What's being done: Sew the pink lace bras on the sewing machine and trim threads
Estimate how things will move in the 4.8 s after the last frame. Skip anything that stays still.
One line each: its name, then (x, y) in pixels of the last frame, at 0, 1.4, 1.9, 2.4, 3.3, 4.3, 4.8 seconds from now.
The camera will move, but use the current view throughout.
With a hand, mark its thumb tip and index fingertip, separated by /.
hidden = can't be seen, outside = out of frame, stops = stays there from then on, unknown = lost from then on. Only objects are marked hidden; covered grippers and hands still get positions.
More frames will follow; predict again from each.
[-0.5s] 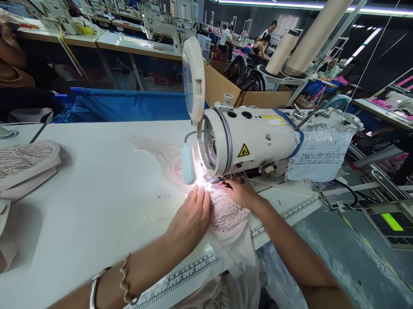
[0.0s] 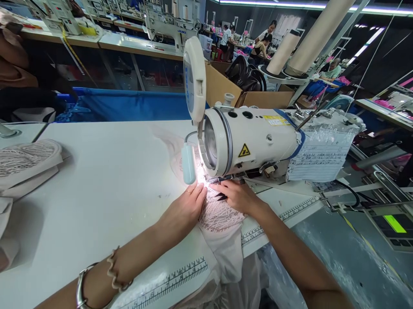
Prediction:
pale pink lace bra: (210, 196) (198, 192) (190, 192) (186, 190) (178, 182) (169, 173) (167, 156)
black and orange thread snips: (222, 197) (224, 200) (223, 202) (224, 203) (227, 205) (227, 202) (231, 206)
left hand: (193, 202)/(208, 189) (200, 194)/(206, 197) (200, 198)/(211, 196) (198, 194)/(208, 194) (204, 201)/(211, 199) (194, 188)/(205, 188) (172, 183)/(166, 163)
right hand: (228, 192)/(209, 185) (223, 191)/(210, 188) (224, 190)/(210, 192) (222, 191)/(209, 192) (219, 194)/(215, 199) (229, 191)/(217, 197) (236, 200)/(226, 207)

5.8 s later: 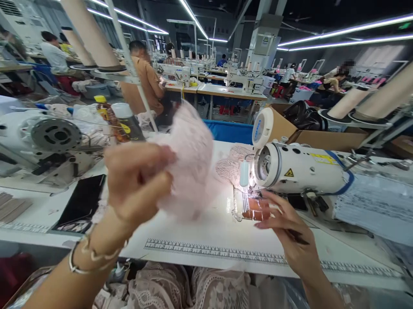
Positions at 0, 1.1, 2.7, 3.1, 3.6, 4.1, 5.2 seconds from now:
pale pink lace bra: (184, 163) (250, 239) (240, 241) (249, 237) (260, 231) (257, 231) (257, 229)
black and orange thread snips: (296, 236) (255, 235) (233, 243) (252, 238) (260, 202) (256, 209) (251, 212)
right hand: (271, 219)/(258, 229) (243, 226)/(252, 243) (232, 244)/(237, 245) (255, 241)/(254, 247) (258, 203)/(257, 205) (256, 207)/(255, 208) (256, 208)/(248, 198)

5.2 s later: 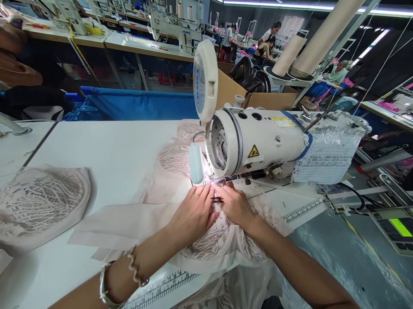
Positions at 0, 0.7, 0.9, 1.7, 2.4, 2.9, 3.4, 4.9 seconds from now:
pale pink lace bra: (226, 230) (229, 233) (228, 231) (216, 230) (214, 216) (215, 210) (217, 203) (213, 197)
black and orange thread snips: (217, 200) (222, 202) (220, 199) (233, 221) (225, 201) (227, 200) hidden hidden
left hand: (218, 210)/(215, 190) (211, 216)/(218, 204) (206, 214)/(217, 203) (214, 217)/(214, 210) (212, 208)/(214, 206) (212, 207)/(209, 202) (214, 211)/(213, 198) (209, 197)/(210, 187)
right hand: (221, 194)/(211, 185) (225, 195)/(213, 190) (224, 194)/(213, 188) (227, 212)/(233, 219) (231, 201)/(214, 187) (230, 196)/(215, 190) unknown

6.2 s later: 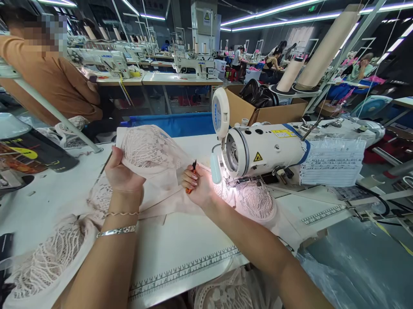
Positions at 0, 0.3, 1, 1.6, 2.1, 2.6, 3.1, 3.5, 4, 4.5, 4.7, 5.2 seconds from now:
pale pink lace bra: (142, 154) (158, 183) outside hidden hidden hidden hidden hidden hidden hidden hidden hidden
black and orange thread snips: (191, 177) (204, 201) (262, 258) (296, 273) (287, 254) (285, 282) outside (284, 308) (326, 297) (327, 265) (315, 251) (337, 277)
right hand: (193, 163)/(194, 170) (203, 183)/(197, 206) (250, 255)/(259, 269) (283, 299)/(285, 295) (293, 281)/(285, 265) outside outside/(386, 303) (265, 294)/(261, 306) outside (301, 255)/(320, 270) (292, 247)/(290, 242) (312, 290)/(319, 292)

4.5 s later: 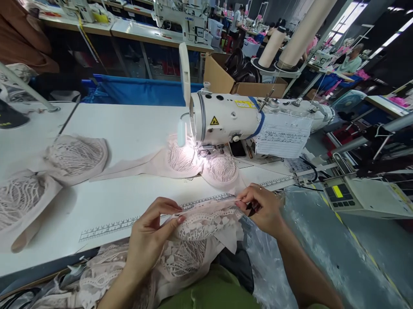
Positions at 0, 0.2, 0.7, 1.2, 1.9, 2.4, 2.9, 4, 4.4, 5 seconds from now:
pale pink lace bra: (197, 240) (197, 239) (198, 243) (212, 241) (222, 241) (229, 244) (229, 243) (256, 263) (167, 257) (187, 238)
black and orange thread snips: (253, 206) (250, 200) (253, 209) (256, 211) (265, 203) (266, 210) (250, 204) (343, 266) (222, 225) (219, 212)
left hand: (182, 214)/(179, 219) (184, 213)/(181, 218) (214, 231)/(220, 206) (227, 208)/(222, 222) (228, 209)/(222, 222) (243, 207)/(238, 217) (244, 205)/(241, 213) (242, 241)/(260, 214) unknown
right hand: (238, 201)/(248, 209) (235, 197)/(235, 195) (234, 217)/(239, 218) (240, 214)/(246, 208) (247, 202)/(259, 207) (245, 207)/(251, 201) (248, 203)/(240, 199) (332, 292)/(316, 268) (211, 235)/(224, 234) (220, 203)/(218, 206)

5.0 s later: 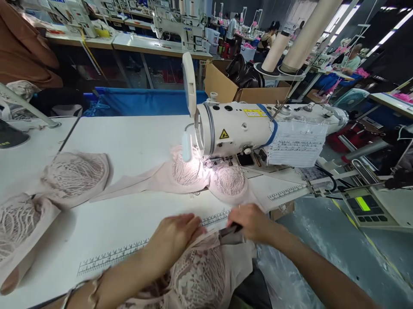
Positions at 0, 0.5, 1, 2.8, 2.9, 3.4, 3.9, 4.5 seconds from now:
pale pink lace bra: (209, 177) (207, 176) (203, 175) (204, 180) (204, 180) (196, 176) (190, 174) (187, 171)
pale pink lace bra: (200, 275) (205, 241) stops
black and orange thread snips: (230, 229) (225, 167) hidden (214, 181) (217, 180) (218, 184) stops
left hand: (201, 225)/(195, 230) (196, 184)/(204, 182) (191, 179)/(203, 174) (200, 178)/(208, 174) (202, 184)/(210, 178) (198, 176)/(206, 179) unknown
right hand: (231, 219)/(228, 223) (222, 167)/(221, 165) unknown

